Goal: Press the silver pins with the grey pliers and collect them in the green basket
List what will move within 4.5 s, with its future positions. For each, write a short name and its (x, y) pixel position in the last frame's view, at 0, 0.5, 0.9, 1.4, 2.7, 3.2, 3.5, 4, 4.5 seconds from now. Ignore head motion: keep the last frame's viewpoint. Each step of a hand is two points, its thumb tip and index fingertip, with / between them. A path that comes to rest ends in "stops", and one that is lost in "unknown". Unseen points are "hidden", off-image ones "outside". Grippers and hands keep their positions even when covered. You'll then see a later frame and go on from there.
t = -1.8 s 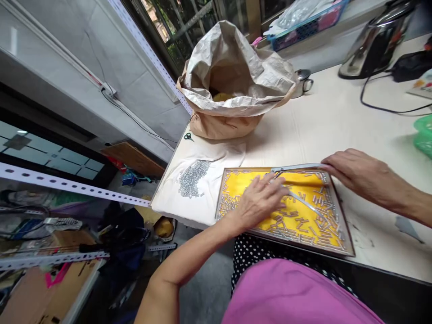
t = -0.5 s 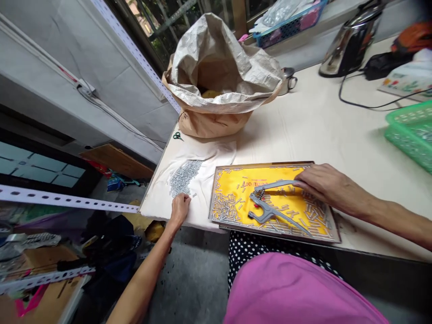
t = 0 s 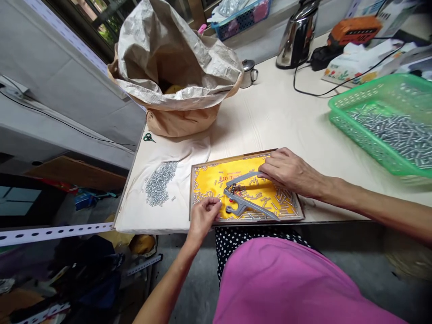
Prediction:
grey pliers: (243, 196) (244, 194) (244, 194) (243, 196) (243, 195) (250, 186) (259, 177) (254, 176) (251, 188)
left hand: (220, 202)/(217, 203) (231, 201)/(228, 205) (231, 205)/(228, 207) (231, 208)/(228, 209) (239, 204)/(236, 185) (246, 189)/(244, 181) (250, 187)/(253, 175) (217, 186)/(221, 181) (172, 201)/(176, 202)
right hand: (259, 176)/(266, 176) (257, 173)/(262, 172) (255, 170)/(258, 170) (253, 186)/(256, 174) (257, 197)/(244, 183) (259, 183)/(252, 183) (257, 185)/(254, 168) (279, 160)/(284, 158) (277, 171)/(284, 173)

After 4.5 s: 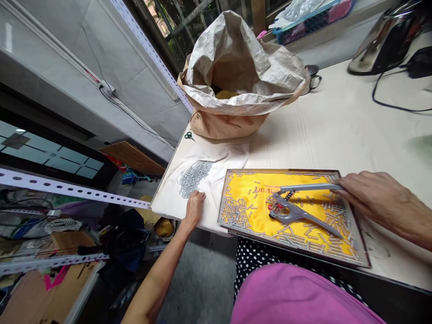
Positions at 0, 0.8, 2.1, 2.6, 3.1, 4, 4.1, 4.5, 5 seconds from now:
left hand: (204, 197)/(206, 198) (252, 192)/(248, 190) (215, 204)/(210, 203) (275, 206)/(268, 207) (279, 210)/(274, 212) (288, 227)/(275, 226) (289, 227)/(275, 226) (288, 227)/(274, 227) (293, 211)/(292, 188)
right hand: (337, 195)/(345, 199) (297, 185)/(292, 180) (233, 186)/(232, 187) (308, 214)/(310, 215) (314, 212)/(307, 214) (300, 219)/(294, 184) (300, 219)/(295, 185) (302, 217)/(301, 195) (297, 212)/(289, 190)

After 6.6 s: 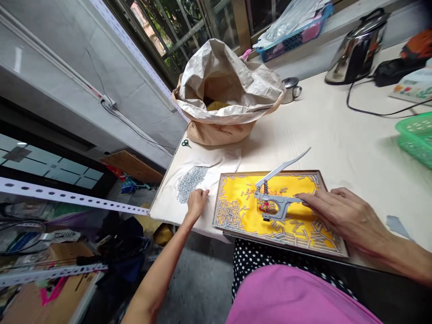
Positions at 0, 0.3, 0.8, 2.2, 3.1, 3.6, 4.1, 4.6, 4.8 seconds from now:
grey pliers: (278, 197) (272, 201) (264, 202) (262, 205) (262, 204) (262, 204) (262, 205) (272, 209) (275, 201)
left hand: (207, 190)/(208, 198) (206, 199)/(205, 203) (232, 203)/(230, 204) (258, 214)/(253, 219) (253, 215)/(253, 218) (253, 214)/(253, 219) (253, 215)/(252, 221) (274, 209)/(274, 192) (272, 202)/(272, 195)
right hand: (318, 205)/(299, 201) (307, 209)/(292, 204) (295, 206)/(284, 205) (290, 213)/(279, 212) (290, 212)/(277, 210) (276, 212)/(267, 180) (276, 210)/(269, 188) (280, 206)/(272, 189) (290, 198)/(281, 198)

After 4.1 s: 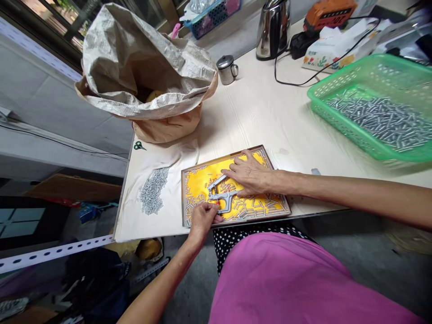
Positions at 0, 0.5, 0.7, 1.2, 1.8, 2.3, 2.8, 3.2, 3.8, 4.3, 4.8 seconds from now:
grey pliers: (223, 193) (231, 195) (232, 186) (243, 178) (242, 183) (235, 190) (235, 194) (229, 196) (229, 194) (228, 199) (228, 200)
left hand: (218, 206)/(218, 212) (233, 194)/(230, 178) (230, 188)/(229, 182) (238, 185)/(239, 178) (166, 202)/(168, 201) (161, 210)/(162, 210) (156, 207)/(161, 207) (214, 203)/(214, 205) (218, 205)/(219, 208) (219, 208)/(219, 211) (219, 208)/(218, 212)
right hand: (236, 194)/(226, 175) (236, 191)/(227, 177) (242, 181)/(237, 181) (244, 179)/(245, 168) (266, 162)/(273, 162) (260, 171)/(268, 171) (257, 174)/(264, 174) (247, 171)/(254, 173) (239, 168)/(237, 169) (240, 214)/(232, 175) (241, 207)/(232, 175)

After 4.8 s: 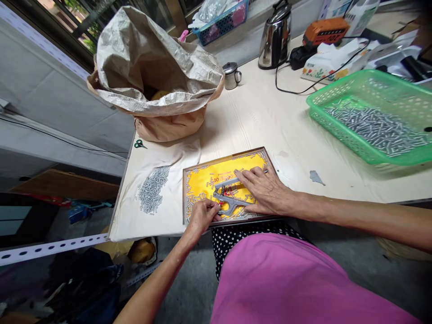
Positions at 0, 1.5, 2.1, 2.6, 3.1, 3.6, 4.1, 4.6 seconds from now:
grey pliers: (230, 198) (242, 181) (234, 181) (236, 185) (234, 191) (230, 195) (228, 195) (227, 196)
left hand: (220, 206)/(219, 210) (240, 185)/(237, 180) (235, 153)/(238, 161) (176, 172)/(180, 175) (161, 187)/(165, 187) (161, 190)/(165, 190) (162, 202)/(168, 200) (162, 206)/(169, 203)
right hand: (242, 206)/(235, 173) (251, 178)/(247, 179) (256, 177)/(257, 179) (261, 187)/(252, 189) (254, 196)/(251, 195) (250, 197)/(245, 197) (247, 197)/(243, 198) (246, 197)/(242, 198)

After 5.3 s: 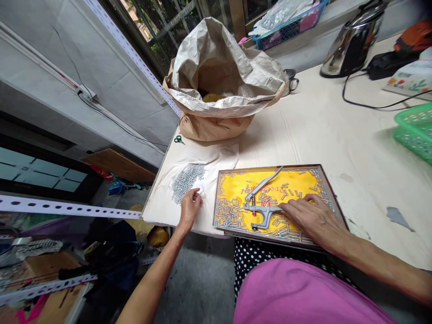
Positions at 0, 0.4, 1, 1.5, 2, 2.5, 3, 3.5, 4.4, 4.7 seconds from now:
grey pliers: (263, 206) (263, 193) (263, 193) (263, 193) (263, 193) (263, 193) (263, 193) (261, 210) (263, 204) (263, 205)
small silver pin: (198, 191) (221, 197) (212, 201) (205, 202) hidden hidden hidden hidden hidden hidden
left hand: (198, 197)/(201, 191) (219, 200)/(218, 189) (214, 201)/(213, 208) (203, 207)/(207, 213) (207, 206)/(211, 211) (206, 194)/(206, 208) (219, 206)/(219, 208) (237, 215)/(236, 214) (262, 214)/(255, 218) (263, 216)/(257, 219)
right hand: (290, 211)/(284, 213) (224, 196)/(227, 197) (211, 197)/(214, 200) (207, 203)/(208, 205) (213, 201)/(217, 203) (211, 199)/(216, 203) (218, 184)/(222, 189) (244, 179)/(244, 182) (291, 210)/(291, 215) (295, 210)/(292, 217)

